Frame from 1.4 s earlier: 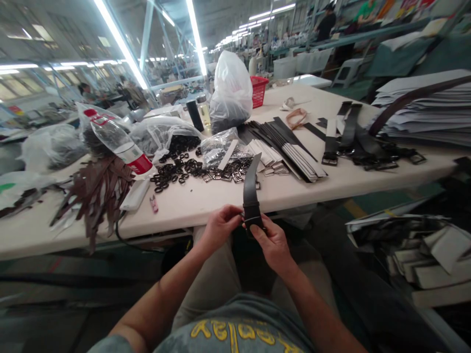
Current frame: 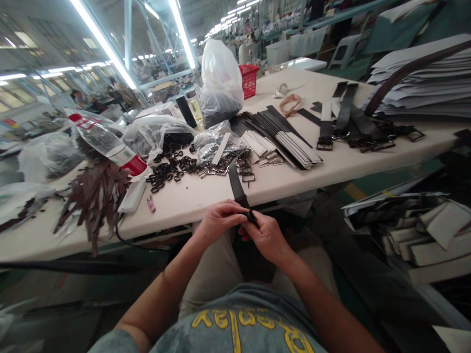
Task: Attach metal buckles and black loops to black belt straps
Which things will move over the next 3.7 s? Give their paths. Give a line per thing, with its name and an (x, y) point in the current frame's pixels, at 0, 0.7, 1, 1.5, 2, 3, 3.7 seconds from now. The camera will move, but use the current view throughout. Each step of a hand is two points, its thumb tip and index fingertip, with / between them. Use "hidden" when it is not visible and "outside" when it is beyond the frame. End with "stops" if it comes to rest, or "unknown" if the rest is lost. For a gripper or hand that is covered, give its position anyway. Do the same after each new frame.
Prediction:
black belt strap with metal buckle: (238, 191) (247, 190) (249, 190) (242, 192) (235, 193) stops
left hand: (247, 219)/(247, 213) (246, 218)/(241, 214) (249, 212)/(239, 213) (240, 194)/(250, 199) (246, 209)/(248, 204) (239, 206)/(255, 206) (241, 222)/(251, 207)
right hand: (240, 220)/(239, 223) (247, 217)/(242, 220) (250, 215)/(245, 220) (250, 220)/(256, 235) (247, 218)/(249, 229) (243, 220)/(245, 229) (242, 219)/(241, 229)

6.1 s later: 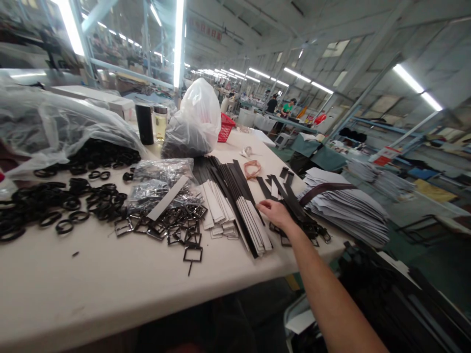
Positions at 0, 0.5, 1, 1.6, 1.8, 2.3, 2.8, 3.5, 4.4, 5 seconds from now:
black belt strap with white underside: hidden (259, 207) (258, 208) outside outside outside hidden hidden outside outside
right hand: (258, 205)/(260, 207) (249, 205)/(253, 208) (258, 209)/(252, 216) outside outside outside outside (206, 302)/(203, 286) (162, 268)/(176, 253) (157, 265)/(171, 252)

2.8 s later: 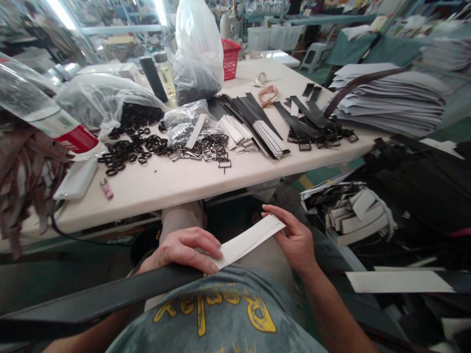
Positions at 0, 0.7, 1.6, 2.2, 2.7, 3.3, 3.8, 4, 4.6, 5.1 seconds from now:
black belt strap with white underside: (193, 273) (139, 206) (175, 228) (178, 228) (180, 230) (182, 228) (181, 224) (182, 225) (179, 223) (173, 219)
left hand: (196, 287)/(218, 273) (174, 180)/(189, 173) (180, 211)/(191, 208) (181, 209)/(191, 207) (183, 210)/(193, 207) (184, 208)/(192, 205) (184, 205)/(193, 202) (184, 204)/(192, 200) (179, 199)/(188, 195) (164, 209)/(177, 202)
right hand: (267, 225)/(266, 209) (237, 171)/(235, 171) (207, 171)/(213, 166) (204, 173)/(210, 167) (206, 173)/(212, 168) (204, 166)/(212, 165) (204, 160)/(215, 164) (207, 161)/(215, 164) (203, 159)/(213, 163) (207, 161)/(214, 164)

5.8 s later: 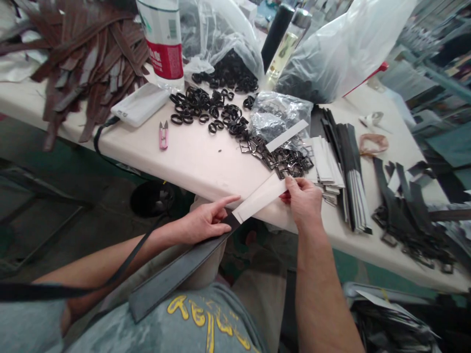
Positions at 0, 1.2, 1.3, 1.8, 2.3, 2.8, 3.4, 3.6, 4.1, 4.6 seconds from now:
left hand: (228, 228)/(238, 197) (228, 230)/(240, 215) (228, 230)/(240, 220) stops

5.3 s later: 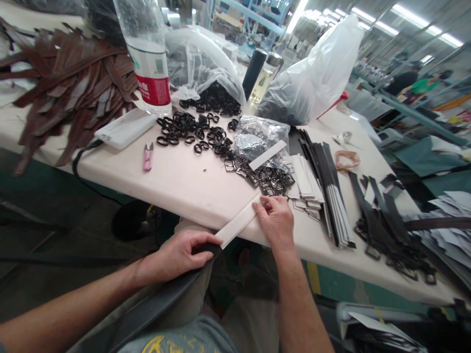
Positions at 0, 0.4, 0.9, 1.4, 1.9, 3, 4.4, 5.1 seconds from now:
black belt strap with white underside: (199, 263) (199, 264) (200, 264) (201, 263) (200, 263) (200, 260) (201, 258) (203, 323)
left hand: (208, 255)/(221, 244) (209, 254)/(221, 245) (209, 254)/(221, 244) (209, 254)/(221, 243) (208, 254)/(221, 244) (212, 256)/(218, 218) (229, 245)/(219, 246) (238, 335)/(223, 318)
right hand: (256, 202)/(258, 200) (253, 206)/(259, 202) (254, 204)/(260, 202) (258, 197)/(258, 202) (258, 199)/(258, 202) (252, 206)/(254, 207) (250, 224)/(252, 204) (295, 292)/(276, 272)

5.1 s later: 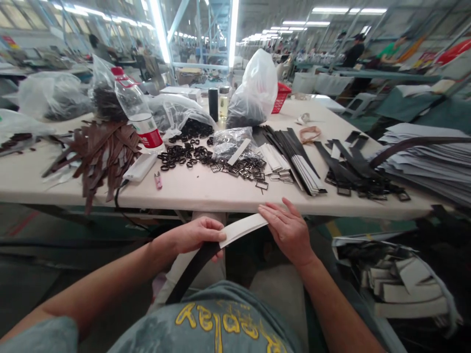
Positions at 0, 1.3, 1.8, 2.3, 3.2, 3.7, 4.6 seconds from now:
black belt strap with white underside: (213, 246) (218, 254) (224, 245) (245, 187) (237, 204) (239, 206) (274, 233)
left hand: (228, 237)/(225, 243) (232, 251)/(228, 256) (250, 223)/(257, 232) (249, 188)/(259, 195) (233, 167)/(244, 171) (221, 166)/(243, 170) (287, 239)/(298, 243)
right hand: (266, 218)/(254, 214) (277, 245)/(267, 239) (268, 213)/(264, 196) (242, 204)/(236, 202) (241, 214)/(237, 227) (243, 215)/(239, 228) (267, 235)/(253, 240)

